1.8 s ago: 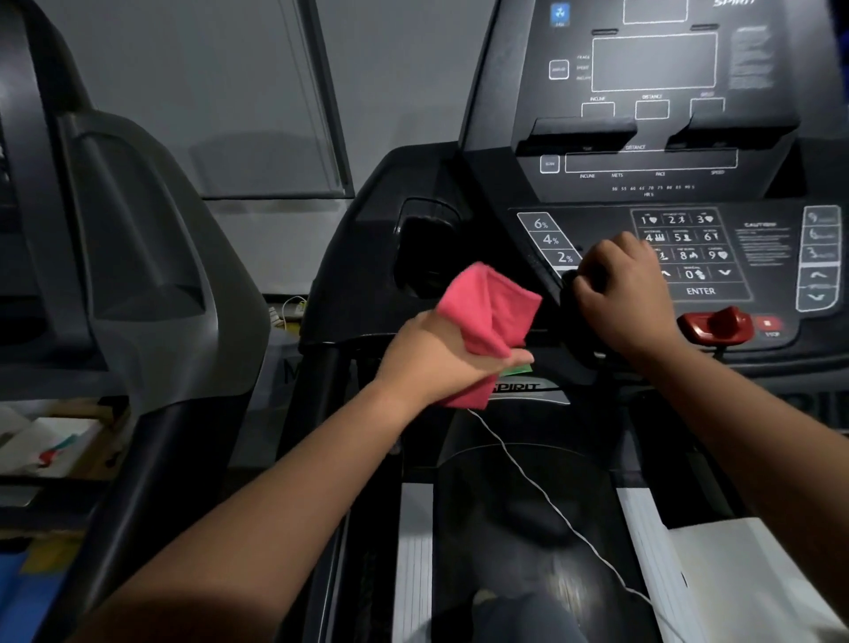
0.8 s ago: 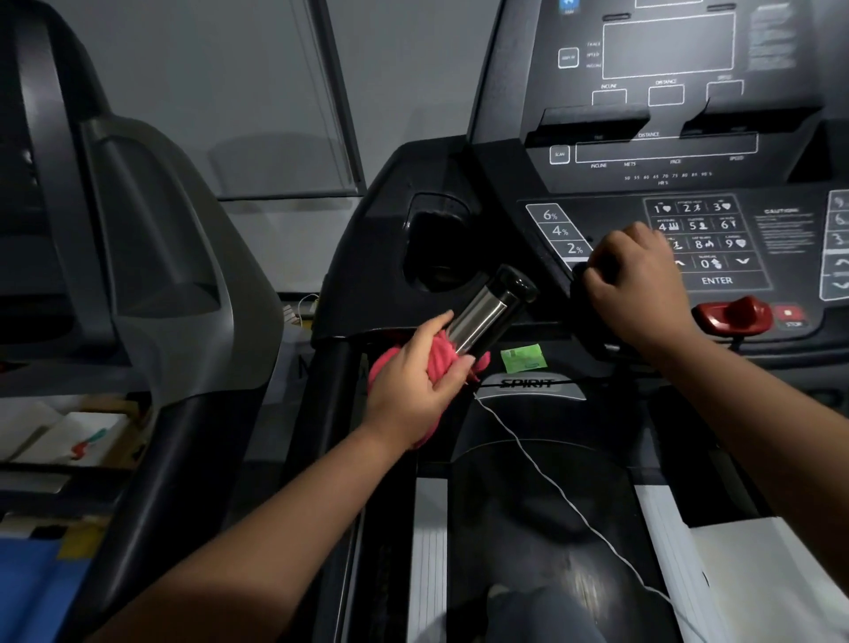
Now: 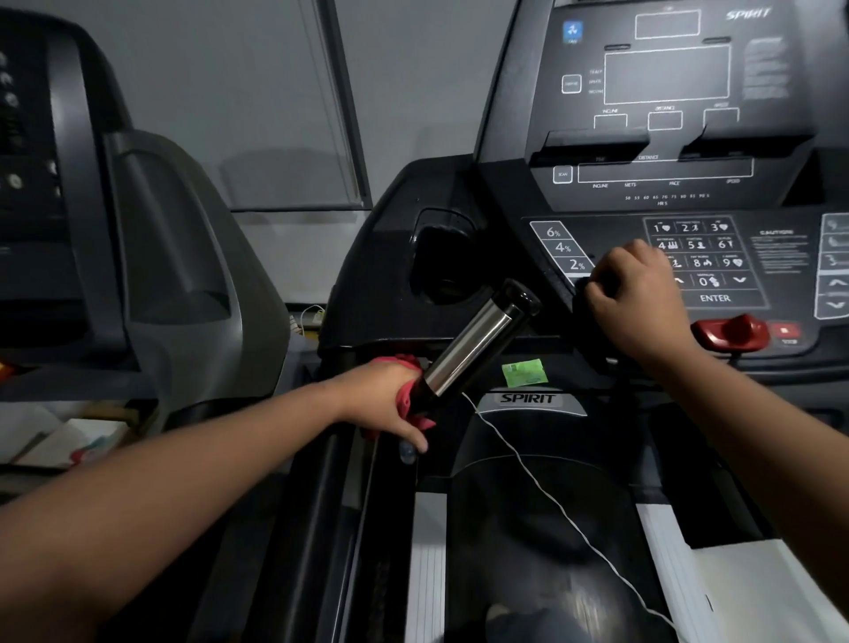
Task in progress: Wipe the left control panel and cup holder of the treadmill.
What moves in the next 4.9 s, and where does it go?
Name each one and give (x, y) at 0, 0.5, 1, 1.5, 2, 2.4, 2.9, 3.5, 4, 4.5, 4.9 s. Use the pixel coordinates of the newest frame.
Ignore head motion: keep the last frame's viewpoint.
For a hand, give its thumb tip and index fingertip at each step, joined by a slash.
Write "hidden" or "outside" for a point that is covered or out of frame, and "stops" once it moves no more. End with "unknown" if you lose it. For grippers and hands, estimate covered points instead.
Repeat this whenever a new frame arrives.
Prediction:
red cleaning cloth: (403, 394) (406, 376) (470, 322) (439, 426) (463, 390) (487, 326) (565, 296) (559, 206) (545, 130) (456, 175) (453, 166)
left hand: (427, 448)/(428, 404) (439, 340)/(451, 378) (604, 228)/(578, 223) (449, 338)/(431, 390) (438, 306)/(459, 345) (567, 236)/(543, 281) (564, 153)/(581, 221) (589, 148)/(539, 122) (489, 108)/(506, 95) (465, 69)/(465, 90) (431, 93)/(435, 91)
right hand: (594, 281)/(598, 281) (592, 278)/(598, 278) (595, 281)/(603, 284) (596, 281)/(603, 280) (592, 278)/(602, 273) (592, 282)/(601, 281) (586, 251)/(586, 255) (547, 163)/(551, 144) (559, 67)/(551, 71) (457, 93)/(457, 81) (431, 32)/(413, 64)

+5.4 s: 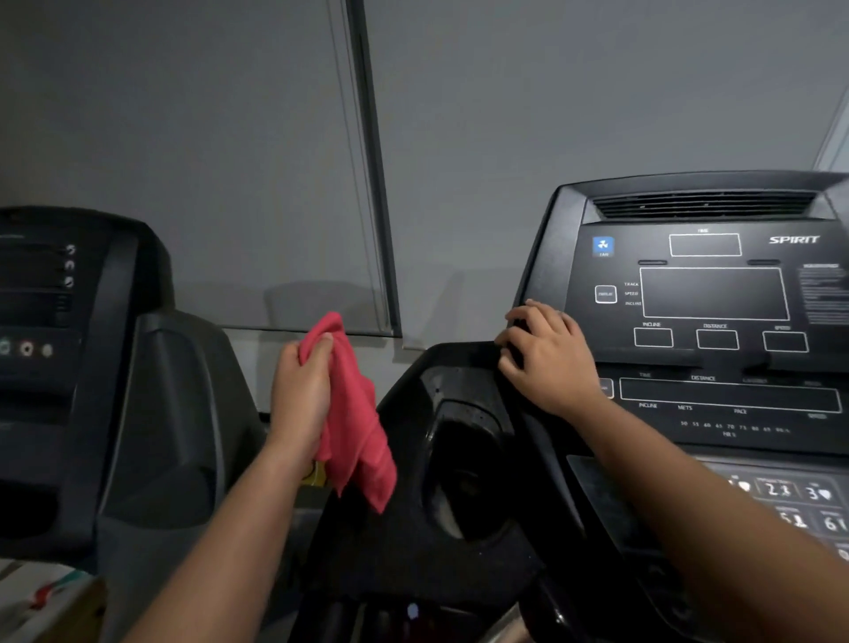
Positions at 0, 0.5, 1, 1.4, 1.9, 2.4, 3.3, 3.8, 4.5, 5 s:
red cleaning cloth: (349, 414) (438, 332) (432, 358) (458, 370) (423, 360) (458, 356) (441, 369) (445, 358) (445, 369) (436, 381)
left hand: (322, 329)/(325, 336) (447, 349)/(444, 325) (482, 342)/(492, 330) (459, 362)/(476, 344) (490, 358)/(491, 341) (466, 340)/(474, 325) (477, 403)/(484, 405) (456, 358)/(456, 347) (475, 410)/(485, 409) (443, 396)/(444, 385)

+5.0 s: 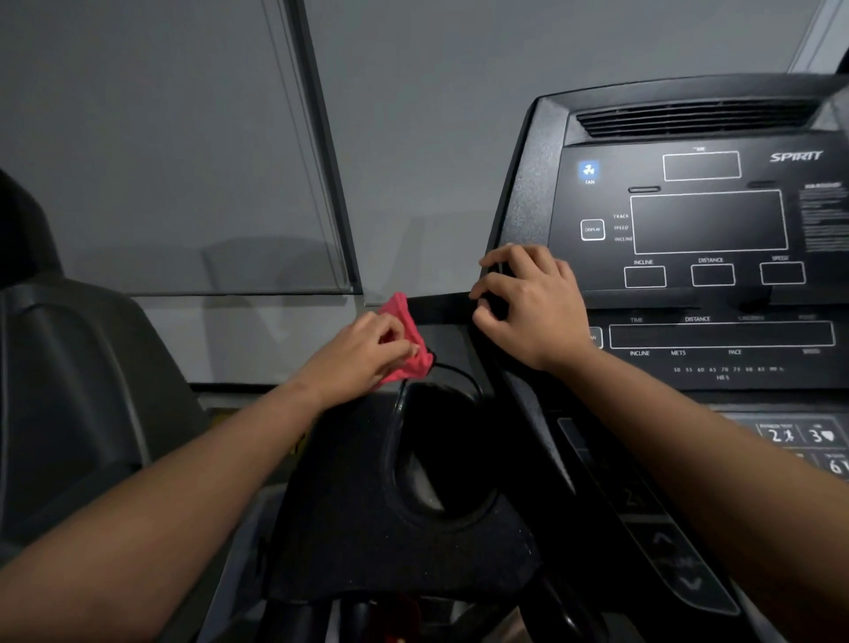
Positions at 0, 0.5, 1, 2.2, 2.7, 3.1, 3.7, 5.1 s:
red cleaning cloth: (402, 342) (403, 330) (401, 316) (389, 336) (425, 327) (390, 339) (402, 336) (393, 334)
left hand: (412, 359)/(411, 346) (457, 341)/(461, 334) (469, 339)/(452, 331) (452, 336)/(439, 318) (431, 334)/(447, 298) (448, 350)/(436, 315) (418, 294)/(420, 286) (397, 300)/(408, 294)

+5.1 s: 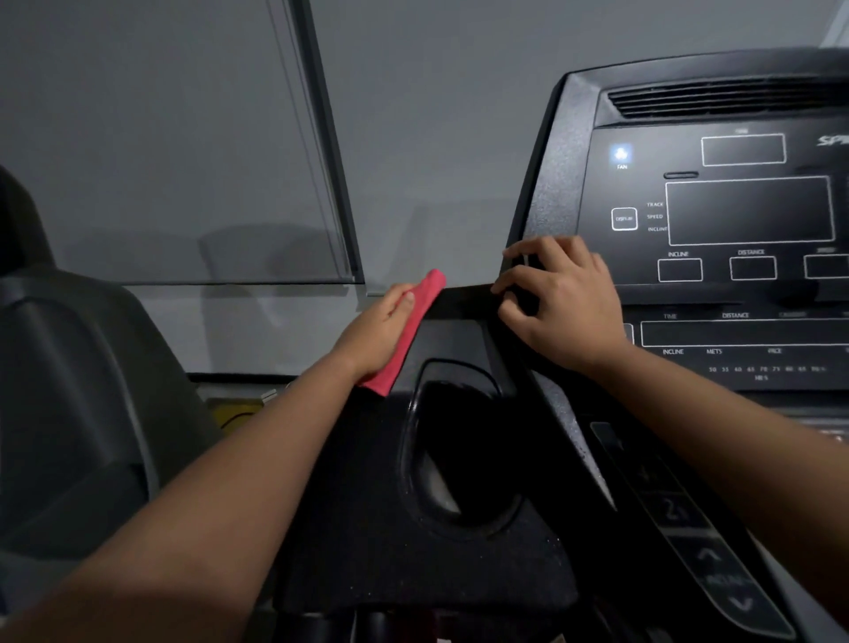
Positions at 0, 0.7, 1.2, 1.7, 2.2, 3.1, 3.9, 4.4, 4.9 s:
red cleaning cloth: (406, 329) (407, 317) (413, 324) (439, 318) (402, 329) (412, 323) (410, 323) (418, 331) (415, 327)
left hand: (411, 293)/(421, 286) (471, 348)/(462, 334) (439, 374)/(457, 361) (469, 374)/(477, 373) (456, 335)/(448, 312) (431, 303)/(429, 281) (487, 351)/(466, 304) (433, 345)/(430, 296) (439, 294)/(437, 277)
right hand: (505, 293)/(498, 291) (506, 294)/(498, 294) (506, 291)/(498, 293) (505, 292)/(496, 292) (505, 293)/(496, 293) (568, 290)/(578, 298) (566, 288)/(579, 296) (571, 314)/(576, 313) (551, 317)/(544, 271)

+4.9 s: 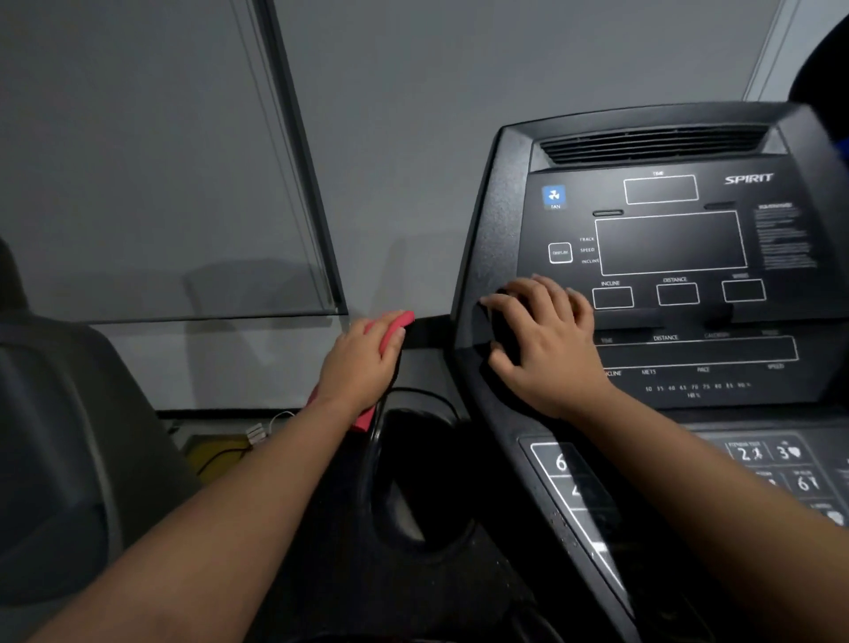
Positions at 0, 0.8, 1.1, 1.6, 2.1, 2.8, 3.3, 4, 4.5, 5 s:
red cleaning cloth: (378, 358) (355, 363) (374, 357) (349, 369) (388, 359) (398, 356) (343, 404) (369, 367) (329, 419) (359, 360)
left hand: (398, 326)/(399, 310) (437, 334)/(432, 327) (390, 346)/(386, 314) (398, 348)/(394, 329) (394, 424)/(419, 397) (403, 408)/(433, 394) (342, 453)/(374, 421) (377, 316)/(399, 308) (350, 399)/(324, 372) (433, 372)/(426, 328)
right hand: (495, 344)/(489, 302) (431, 288)/(452, 305) (434, 286)/(453, 305) (425, 282)/(455, 306) stops

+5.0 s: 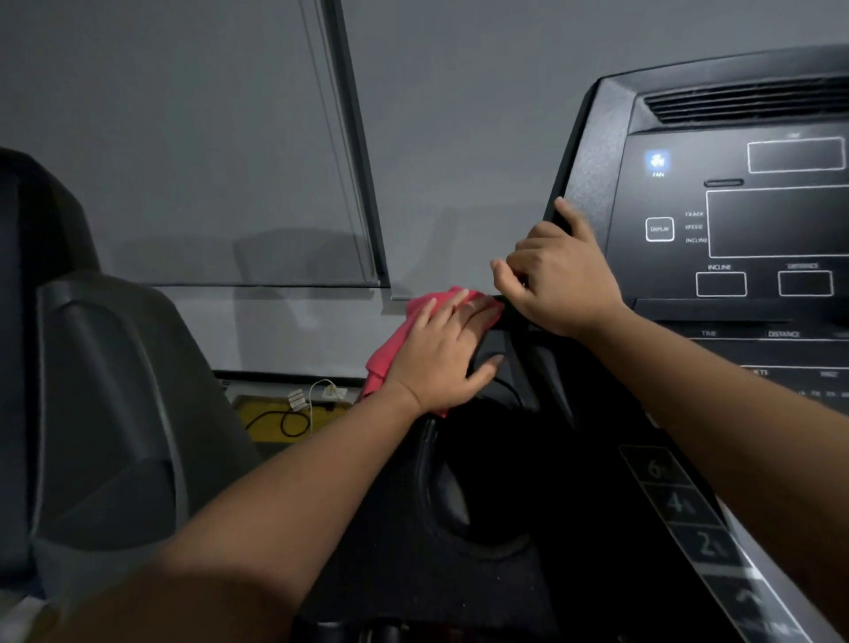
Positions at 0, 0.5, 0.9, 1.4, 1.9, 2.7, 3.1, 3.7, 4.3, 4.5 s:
red cleaning cloth: (418, 338) (390, 397) (384, 367) (422, 360) (435, 342) (444, 359) (456, 360) (510, 441) (428, 352) (444, 355)
left hand: (498, 356)/(491, 309) (407, 333)/(409, 348) (470, 353)/(442, 306) (434, 343)/(414, 307) (445, 302)/(447, 304) (482, 386)/(484, 362) (470, 387)/(487, 385) (536, 481)/(559, 493) (408, 370)/(451, 365) (450, 370)/(474, 374)

